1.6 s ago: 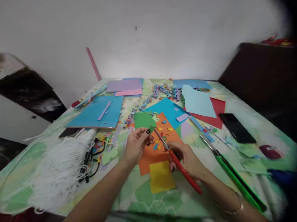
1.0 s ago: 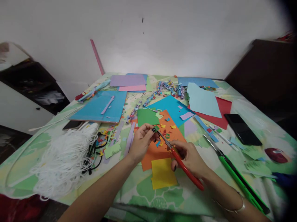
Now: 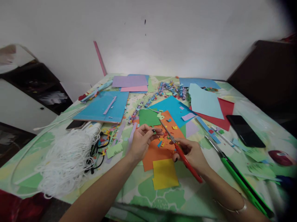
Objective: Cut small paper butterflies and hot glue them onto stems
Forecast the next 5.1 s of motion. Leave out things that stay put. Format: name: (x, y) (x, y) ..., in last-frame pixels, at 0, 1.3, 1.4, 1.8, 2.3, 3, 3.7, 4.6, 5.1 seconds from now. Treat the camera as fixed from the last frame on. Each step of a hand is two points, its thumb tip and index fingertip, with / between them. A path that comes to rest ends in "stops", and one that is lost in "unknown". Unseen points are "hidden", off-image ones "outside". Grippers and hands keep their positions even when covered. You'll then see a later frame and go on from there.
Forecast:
small green paper butterfly cutout: (155, 131) (158, 133) (158, 133) (157, 133) (156, 133) (156, 131) (163, 134) (160, 135) (158, 133)
left hand: (156, 130)/(151, 133) (160, 134)/(154, 126) (160, 134)/(154, 125) (159, 135)/(153, 123) (159, 135)/(153, 123) (158, 132)/(155, 126) (162, 135)/(160, 133) (162, 137)/(157, 134) (160, 135)/(155, 130)
right hand: (169, 155)/(168, 145) (167, 158)/(171, 142) (168, 157)/(171, 142) (170, 157)/(171, 142) (171, 157)/(173, 142) (172, 152)/(173, 139) (167, 159)/(172, 139) (169, 155)/(173, 140) (171, 154)/(173, 141)

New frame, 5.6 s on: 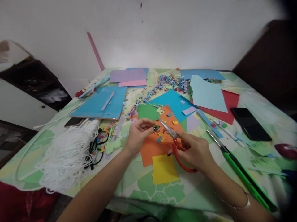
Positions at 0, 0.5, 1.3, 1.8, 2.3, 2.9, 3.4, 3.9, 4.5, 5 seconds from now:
red and yellow handled scissors: (176, 140) (173, 143) (173, 144) (173, 144) (173, 145) (174, 145) (174, 144) (174, 146) stops
left hand: (157, 129)/(153, 124) (159, 130)/(157, 125) (159, 130)/(156, 126) (160, 132)/(154, 124) (158, 130)/(151, 123) (158, 129)/(150, 123) (155, 127)/(147, 121) (156, 127)/(150, 121) (156, 128)/(151, 123) (156, 129)/(150, 123)
right hand: (172, 146)/(173, 134) (169, 151)/(171, 135) (169, 152)/(171, 137) (169, 152)/(171, 138) (169, 151)/(171, 138) (170, 151)/(172, 138) (170, 150)/(172, 138) (169, 152)/(170, 139) (166, 158)/(166, 143) (165, 158)/(165, 143)

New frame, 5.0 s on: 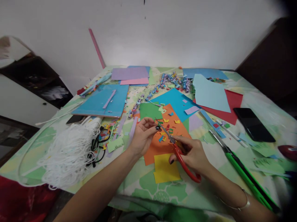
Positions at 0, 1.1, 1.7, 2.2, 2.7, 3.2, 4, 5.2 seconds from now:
red and yellow handled scissors: (176, 146) (176, 145) (179, 141) (177, 143) (177, 143) (178, 141) (177, 142) (186, 133)
small green paper butterfly cutout: (160, 125) (156, 125) (154, 123) (156, 125) stops
left hand: (159, 128)/(153, 122) (155, 127)/(150, 120) (154, 124)/(147, 118) (157, 127)/(151, 120) (159, 127)/(152, 122) (156, 126)/(150, 119) (156, 128)/(152, 120) (157, 126)/(149, 118)
right hand: (168, 158)/(167, 142) (169, 156)/(170, 143) (172, 150)/(173, 137) (170, 152)/(173, 137) (171, 151)/(174, 139) (174, 147)/(176, 136) (172, 149)/(175, 136) (184, 136)/(185, 128)

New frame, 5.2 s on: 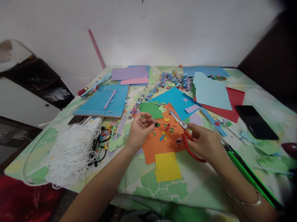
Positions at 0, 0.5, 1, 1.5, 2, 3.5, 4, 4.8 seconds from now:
red and yellow handled scissors: (187, 131) (200, 119) (206, 128) stops
small green paper butterfly cutout: (158, 125) (164, 128) (172, 140) (172, 141) (171, 138) (168, 141) (155, 125) hidden
left hand: (157, 125)/(149, 117) (163, 129)/(158, 123) (172, 140)/(166, 133) (173, 142)/(166, 135) (171, 137)/(164, 130) (164, 140)/(165, 138) (153, 126)/(155, 124) (155, 127)/(158, 127)
right hand: (184, 135)/(185, 127) (194, 127)/(192, 125) (175, 140)/(171, 137) (174, 141)/(169, 138) (176, 138)/(171, 135) (173, 142)/(173, 142) (181, 121)/(179, 123) (175, 112)/(174, 113)

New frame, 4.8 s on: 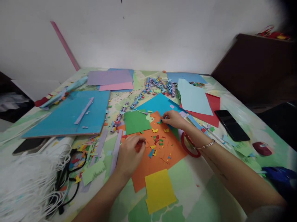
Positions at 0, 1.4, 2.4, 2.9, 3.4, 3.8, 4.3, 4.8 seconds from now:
small blue paper butterfly: (160, 122) (164, 118) (191, 189) (182, 179) (181, 180) (178, 182) (179, 184) (179, 184)
blue hot glue gun: (280, 177) (280, 177) (280, 177) (280, 177) (281, 181) (282, 179) (265, 187) (243, 197)
left hand: (142, 143)/(146, 142) (158, 123)/(159, 122) (177, 183)/(177, 177) (174, 179)/(178, 180) (171, 175)/(175, 176) (168, 181)/(172, 180) (173, 197)/(177, 187) (180, 215)/(179, 194)
right hand: (163, 120)/(162, 121) (161, 122)/(159, 119) (191, 185)/(187, 179) (248, 195)/(244, 188) (276, 195)/(295, 195) (278, 192)/(288, 190) unknown

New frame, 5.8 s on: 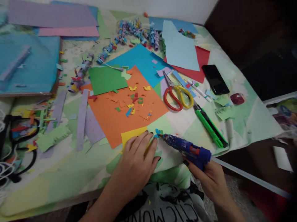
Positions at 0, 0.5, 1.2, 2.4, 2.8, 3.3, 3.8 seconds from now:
blue hot glue gun: (190, 151) (189, 150) (190, 150) hidden (190, 151) (230, 141) (262, 133)

